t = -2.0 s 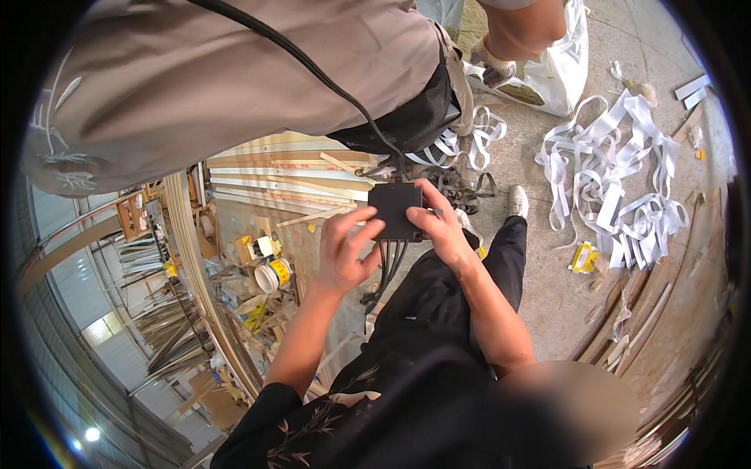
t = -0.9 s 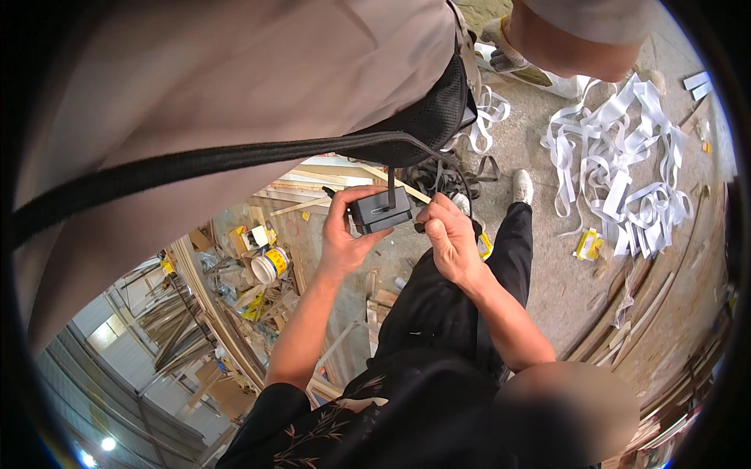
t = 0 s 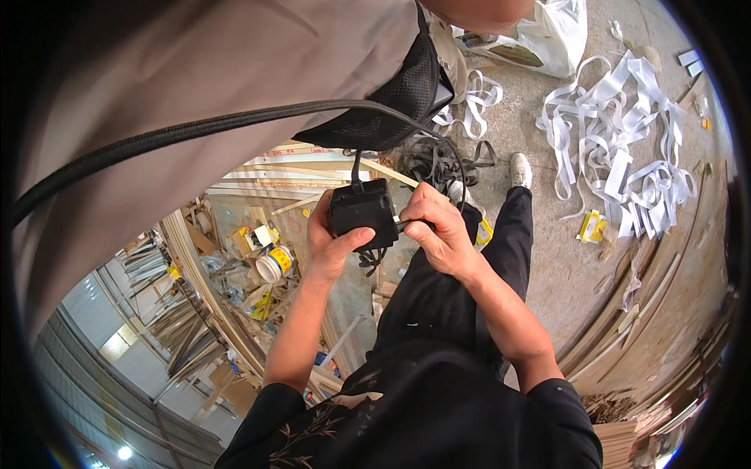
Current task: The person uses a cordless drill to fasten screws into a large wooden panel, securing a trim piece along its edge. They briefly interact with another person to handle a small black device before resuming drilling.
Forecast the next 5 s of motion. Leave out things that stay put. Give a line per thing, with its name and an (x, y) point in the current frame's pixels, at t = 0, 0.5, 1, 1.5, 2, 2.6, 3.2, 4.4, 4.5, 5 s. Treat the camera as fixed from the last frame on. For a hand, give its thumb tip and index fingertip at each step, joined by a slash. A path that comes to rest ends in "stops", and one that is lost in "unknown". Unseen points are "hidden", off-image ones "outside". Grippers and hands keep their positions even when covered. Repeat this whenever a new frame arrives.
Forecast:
small black electronic box with short leads: (363, 215) (365, 220) (363, 210) (364, 200) (366, 198) (363, 204) (373, 205) (370, 212) (368, 213) (383, 219)
long black cable with plug: (364, 106) (363, 87) (372, 79) (372, 70) (359, 82) (366, 85) (361, 111) (372, 87) (369, 84) (392, 75)
left hand: (370, 230)/(357, 193) (330, 213)/(378, 193) (324, 185)/(387, 182) (323, 177)/(382, 175) (314, 179)/(383, 174) (317, 188)/(362, 180) (344, 185)/(378, 180) (338, 172)/(382, 183) (337, 173)/(379, 182) (355, 179)/(398, 181)
right hand: (401, 230)/(404, 222) (380, 223)/(390, 219) (400, 220)/(405, 219) (396, 244)/(410, 225) (396, 248)/(405, 229) (397, 246)/(401, 231) (391, 253)/(402, 185) (380, 268)/(377, 173) (380, 268)/(376, 173) (395, 264)/(386, 173)

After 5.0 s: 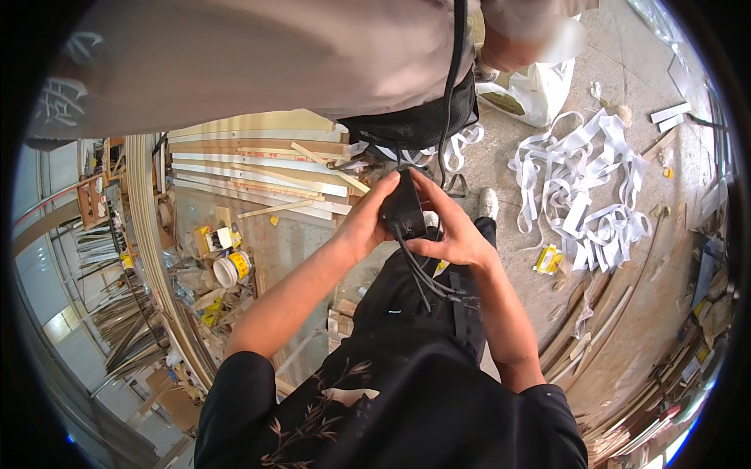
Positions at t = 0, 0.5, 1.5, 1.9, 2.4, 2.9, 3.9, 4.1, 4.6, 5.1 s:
small black electronic box with short leads: (402, 208) (450, 170) (424, 142) (377, 118) (344, 93) hidden hidden hidden hidden hidden
long black cable with plug: (448, 94) (479, 88) (439, 87) (345, 53) (283, 45) outside stops
left hand: (386, 169)/(415, 181) (404, 157)/(400, 138) (403, 166)/(395, 164) (363, 151)/(358, 155) (340, 123)/(320, 98) (356, 133)/(339, 137) (375, 142)/(358, 127) (383, 130)/(370, 111) (371, 133)/(367, 118) (387, 145)/(376, 112)
right hand: (409, 246)/(412, 169) (468, 194)/(448, 168) (443, 124)/(412, 138) (391, 107)/(387, 130) (362, 67)/(368, 66) (372, 114)/(348, 102) (406, 126)/(403, 117) (423, 112)/(423, 107) (400, 121)/(406, 120) (410, 93)/(403, 81)

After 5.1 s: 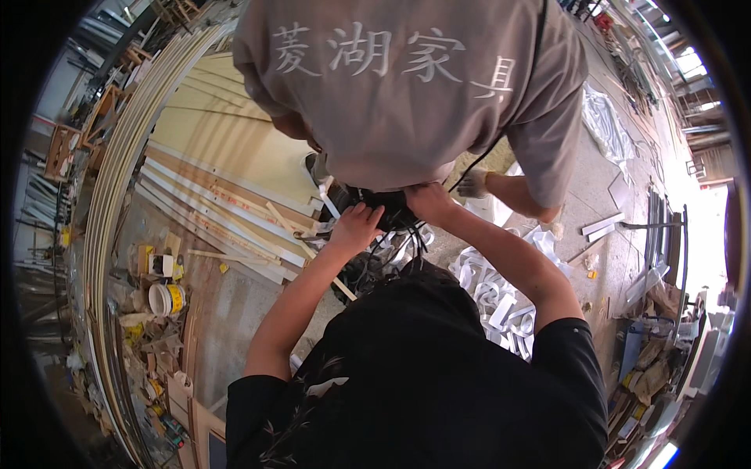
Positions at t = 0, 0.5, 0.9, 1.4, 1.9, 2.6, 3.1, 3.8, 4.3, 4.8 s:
left hand: (378, 233)/(380, 206) (378, 228)/(382, 202) (383, 232)/(375, 213) (393, 214)/(382, 201) (366, 191)/(357, 187) (356, 197)/(359, 189) (358, 199)/(361, 186) (366, 202)/(371, 181) (366, 203)/(376, 198) (361, 221)/(363, 219)
right hand: (407, 199)/(405, 188) (406, 192)/(403, 180) (403, 188)/(401, 181) (392, 217)/(393, 204) (388, 204)/(388, 196) (368, 207)/(369, 195) (362, 208)/(366, 201) (370, 206)/(369, 200) (406, 234)/(409, 232) (466, 234)/(465, 230)

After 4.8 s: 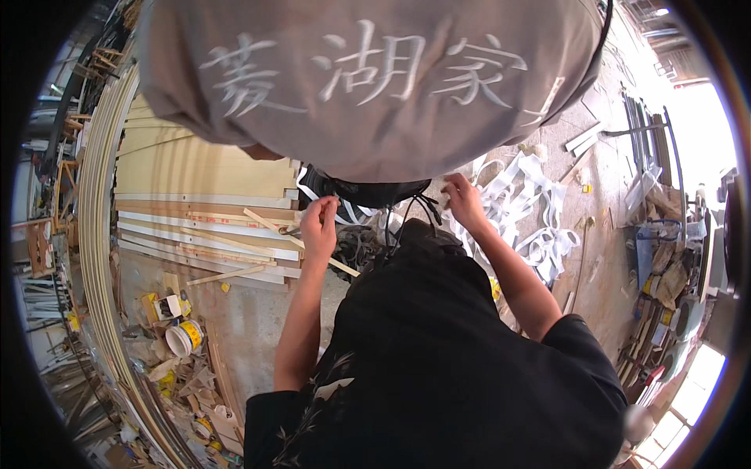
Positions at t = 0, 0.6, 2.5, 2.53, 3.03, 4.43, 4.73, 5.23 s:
teal and black cordless drill: hidden hidden (229, 463) (229, 463) (229, 463) outside stops
left hand: (333, 202)/(334, 199) (411, 196)/(411, 184) (200, 368)/(204, 363) (196, 368)/(200, 364) (202, 411)/(204, 408) (217, 444)/(224, 440) (232, 442)/(238, 440) (241, 467)/outside
right hand: (446, 182)/(444, 179) (434, 172)/(435, 170) (238, 264)/(242, 258) (229, 270)/(234, 263) (187, 371)/(188, 368) outside stops

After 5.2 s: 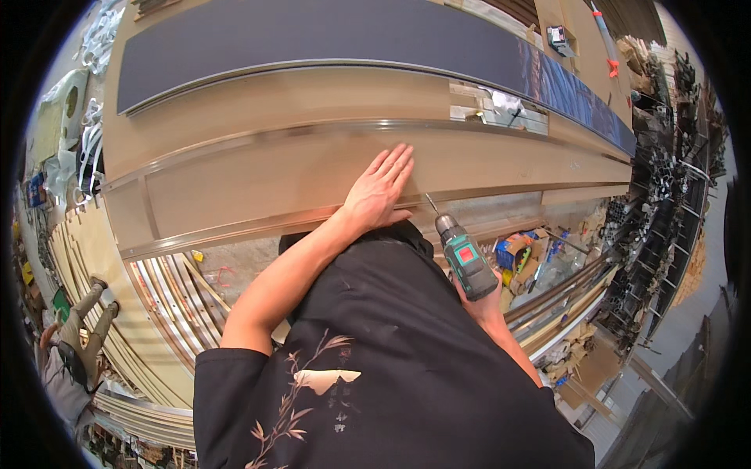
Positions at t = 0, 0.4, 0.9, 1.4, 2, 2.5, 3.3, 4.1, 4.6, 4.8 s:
teal and black cordless drill: (466, 258) (467, 251) (467, 246) (460, 250) (476, 211) (458, 196) (537, 235) (553, 240) (577, 242) (588, 240)
left hand: (409, 210)/(411, 160) (408, 208)/(415, 161) (412, 210)/(421, 159) (411, 211)/(425, 164) (430, 183)/(438, 148) (407, 184)/(418, 141) (398, 139)/(395, 135) (563, 134)/(564, 131) (553, 156)/(555, 154) (561, 158)/(563, 156)
right hand: (454, 274)/(457, 261) (460, 272)/(462, 258) (463, 265)/(466, 252) (465, 266)/(473, 255) (491, 220)/(487, 202) (469, 195)/(471, 179) (516, 253)/(518, 232) (530, 259)/(539, 239) (560, 258)/(565, 242) (570, 252)/(574, 239)

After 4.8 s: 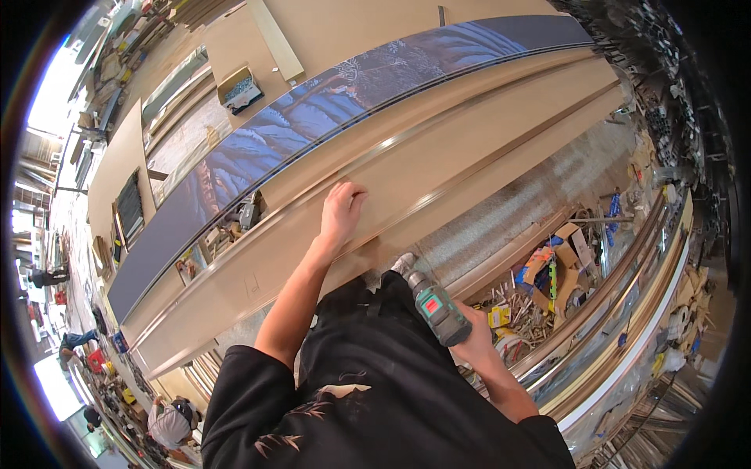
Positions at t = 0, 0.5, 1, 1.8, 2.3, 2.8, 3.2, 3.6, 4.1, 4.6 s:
teal and black cordless drill: (438, 310) (467, 303) (548, 262) (635, 169) (639, 126) (640, 100) (636, 91) (642, 100) (639, 102) (636, 99)
long tan panel with metal edge trim: (370, 205) (370, 205) (370, 205) (370, 205) (580, 79) (585, 81) (577, 86) (581, 85) (586, 88) (585, 97)
small metal screw: hidden (440, 228) (540, 199) (616, 123) (612, 96) (615, 81) (604, 78) (614, 86) stops
left hand: (364, 196)/(365, 192) (428, 216)/(434, 225) (536, 188)/(534, 196) (612, 119)/(618, 130) (584, 65)/(579, 56) (584, 68)/(580, 67) (587, 67)/(581, 66) (585, 67)/(580, 67) (597, 79)/(590, 73) (602, 85)/(594, 77)
right hand: (438, 330)/(441, 305) (456, 322)/(467, 294) (545, 274)/(556, 250) (631, 167)/(632, 159) (637, 128)/(636, 119) (642, 106)/(640, 102) (635, 99)/(633, 97) (644, 104)/(638, 96) stops

